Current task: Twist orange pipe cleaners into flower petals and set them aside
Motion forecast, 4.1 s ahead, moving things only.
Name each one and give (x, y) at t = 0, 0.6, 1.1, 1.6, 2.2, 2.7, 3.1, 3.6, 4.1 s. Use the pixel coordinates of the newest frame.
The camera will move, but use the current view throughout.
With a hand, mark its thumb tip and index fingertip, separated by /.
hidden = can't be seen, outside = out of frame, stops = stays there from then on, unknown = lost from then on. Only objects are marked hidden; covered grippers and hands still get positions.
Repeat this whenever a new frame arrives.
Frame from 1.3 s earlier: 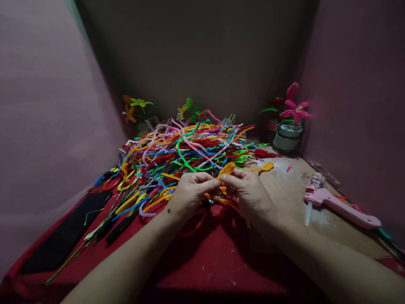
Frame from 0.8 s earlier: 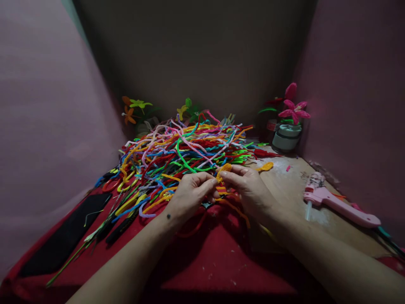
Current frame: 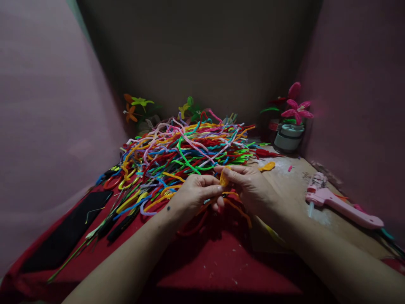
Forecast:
orange pipe cleaner petal: (224, 178) (224, 181) (223, 174) (220, 178) (219, 169) (218, 170) (211, 171) (210, 173) (211, 177)
left hand: (225, 190)/(224, 198) (226, 192)/(226, 198) (226, 185)/(225, 191) (221, 187)/(222, 193) (223, 180)/(224, 186) (218, 174)/(219, 171) (217, 174)/(218, 180) (215, 177)/(211, 187) (213, 174)/(214, 178)
right hand: (223, 172)/(217, 172) (226, 172)/(225, 170) (229, 164)/(222, 166) (223, 171)/(218, 171) (219, 176)/(212, 174) (220, 177)/(220, 184) (215, 187)/(218, 195) (213, 196)/(217, 203) (214, 194)/(222, 200)

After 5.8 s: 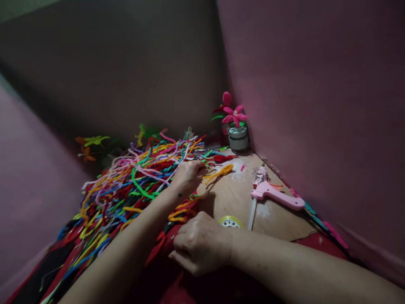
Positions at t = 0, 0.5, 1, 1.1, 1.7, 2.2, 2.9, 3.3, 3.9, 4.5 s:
long orange pipe cleaner: hidden (172, 210) (172, 210) (161, 211) (120, 146) (185, 186) (157, 241) (155, 212) (144, 219) (165, 202)
left hand: (206, 171)/(207, 174) (149, 217)/(153, 219) (151, 214)/(152, 217) (147, 213)/(149, 216) (105, 187)/(109, 185) (161, 211)/(166, 210) (126, 194)/(128, 190) (158, 203)/(154, 213) (115, 196)/(123, 201) (142, 195)/(147, 197)
right hand: (172, 259)/(184, 255) (178, 196)/(192, 212) (153, 205)/(159, 218) (156, 214)/(157, 224) (157, 221)/(155, 207) (182, 174)/(178, 178) (169, 191)/(165, 194) (146, 218)/(149, 233) (163, 194)/(162, 201) (183, 177)/(180, 179)

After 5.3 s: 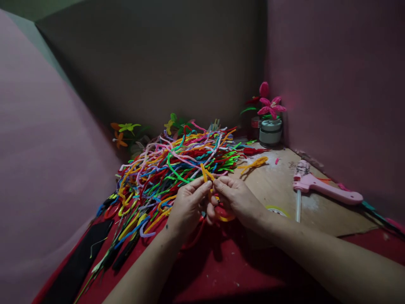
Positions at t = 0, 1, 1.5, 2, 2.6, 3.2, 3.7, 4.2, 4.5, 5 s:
long orange pipe cleaner: (214, 190) (200, 188) (196, 182) (197, 174) (196, 174) (196, 176) (200, 179) (203, 178) (206, 178) (206, 182)
left hand: (213, 184)/(218, 178) (193, 173)/(193, 177) (196, 173)/(200, 180) (212, 182)/(211, 187) (211, 183)/(211, 189) (205, 179)/(201, 189) (209, 182)/(206, 190) (208, 181)/(208, 188) (211, 183)/(211, 188) (211, 184)/(209, 189)
right hand: (213, 180)/(215, 192) (211, 185)/(203, 201) (209, 201)/(206, 208) (211, 188)/(209, 203) (213, 195)/(213, 197) (211, 199)/(207, 205) (206, 194)/(208, 194) (208, 192)/(211, 197) (210, 193)/(212, 196) (211, 193)/(214, 197)

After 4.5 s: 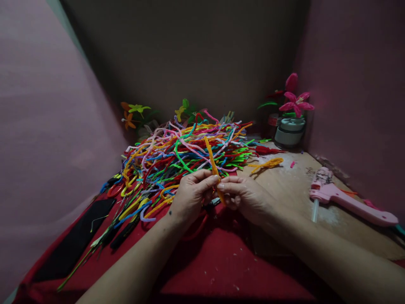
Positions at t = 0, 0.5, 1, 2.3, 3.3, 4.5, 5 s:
long orange pipe cleaner: (215, 171) (215, 175) (218, 179) (216, 182) (211, 186) (220, 183) (220, 189)
left hand: (220, 177)/(219, 183) (220, 179)/(217, 183) (216, 186)/(217, 187) (216, 193)/(217, 198) (218, 194)/(217, 197) (215, 188)/(214, 194) (220, 190)/(218, 195)
right hand: (218, 188)/(220, 191) (219, 188)/(222, 193) (219, 193)/(224, 198) (220, 194)/(221, 200) (225, 195)/(221, 202) (228, 186)/(221, 178) (220, 195)/(223, 204)

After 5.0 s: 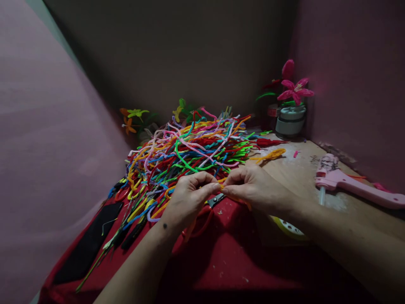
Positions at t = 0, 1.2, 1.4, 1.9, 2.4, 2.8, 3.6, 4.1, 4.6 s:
long orange pipe cleaner: (222, 183) (220, 185) (224, 184) (223, 184) (223, 195) (222, 188) (223, 198) (224, 188) (230, 173)
left hand: (222, 185)/(220, 190) (218, 177)/(217, 178) (222, 180)/(224, 185) (220, 179)/(220, 186) (222, 180)/(219, 187) (221, 176)/(220, 184) (224, 177)/(222, 184) (223, 177)/(221, 184) (236, 184)/(236, 196)
right hand: (222, 189)/(226, 198) (217, 191)/(219, 199) (219, 192)/(225, 201) (216, 193)/(226, 207) (221, 191)/(217, 197) (218, 192)/(217, 201) (220, 188)/(220, 193) (215, 193)/(221, 201) (223, 173)/(218, 173)

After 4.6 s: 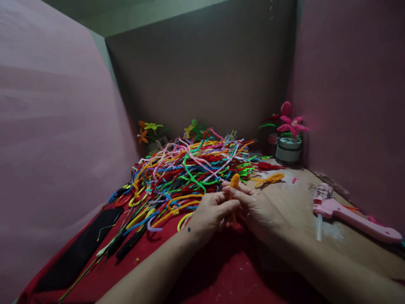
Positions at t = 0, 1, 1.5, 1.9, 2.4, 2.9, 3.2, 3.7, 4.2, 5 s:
long orange pipe cleaner: (235, 188) (234, 194) (237, 195) (237, 197) (235, 198) (234, 197) (233, 195) (232, 192) stops
left hand: (241, 200)/(239, 211) (239, 201)/(240, 211) (230, 206)/(240, 205) (231, 205)/(245, 205) (233, 201)/(234, 207) (227, 205)/(228, 214) (228, 206)/(229, 215) (229, 205)/(233, 212) (229, 198)/(227, 202) (234, 198)/(229, 203)
right hand: (229, 188)/(224, 187) (233, 185)/(235, 189) (235, 186)/(237, 186) (235, 189)/(236, 189) (230, 196)/(233, 199) (231, 195)/(233, 200) (228, 194)/(232, 205) (228, 195)/(232, 207) (231, 189)/(229, 192) (229, 194)/(227, 196)

